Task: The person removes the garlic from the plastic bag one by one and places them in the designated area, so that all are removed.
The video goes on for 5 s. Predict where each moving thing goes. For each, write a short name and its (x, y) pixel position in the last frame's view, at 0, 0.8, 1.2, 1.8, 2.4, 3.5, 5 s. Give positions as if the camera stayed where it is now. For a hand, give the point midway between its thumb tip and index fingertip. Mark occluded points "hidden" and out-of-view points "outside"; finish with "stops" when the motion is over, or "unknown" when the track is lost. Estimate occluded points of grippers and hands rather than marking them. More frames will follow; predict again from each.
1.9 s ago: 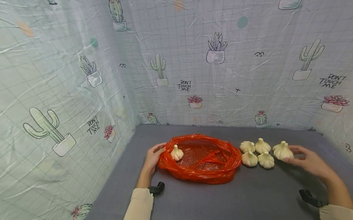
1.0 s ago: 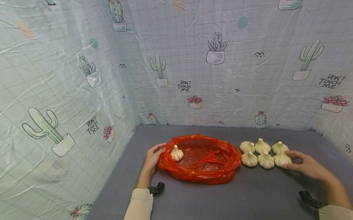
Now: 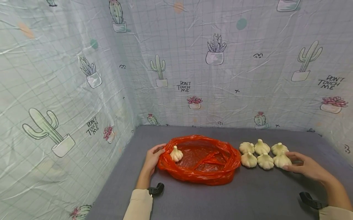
right hand: (286, 160) (281, 146) (261, 143) (220, 156) (195, 154) (178, 152) (175, 156)

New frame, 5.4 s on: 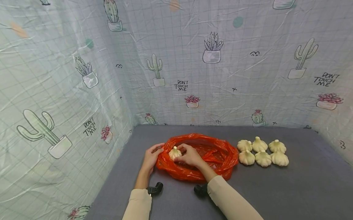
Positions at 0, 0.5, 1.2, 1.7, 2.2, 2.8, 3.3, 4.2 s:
white garlic bulb: (175, 153) (176, 153) (177, 153) (180, 152) (189, 153) (206, 155) (219, 156) (241, 157)
right hand: (174, 155) (175, 155) (177, 154) (180, 152) (190, 153) (207, 155) (221, 157) (243, 158)

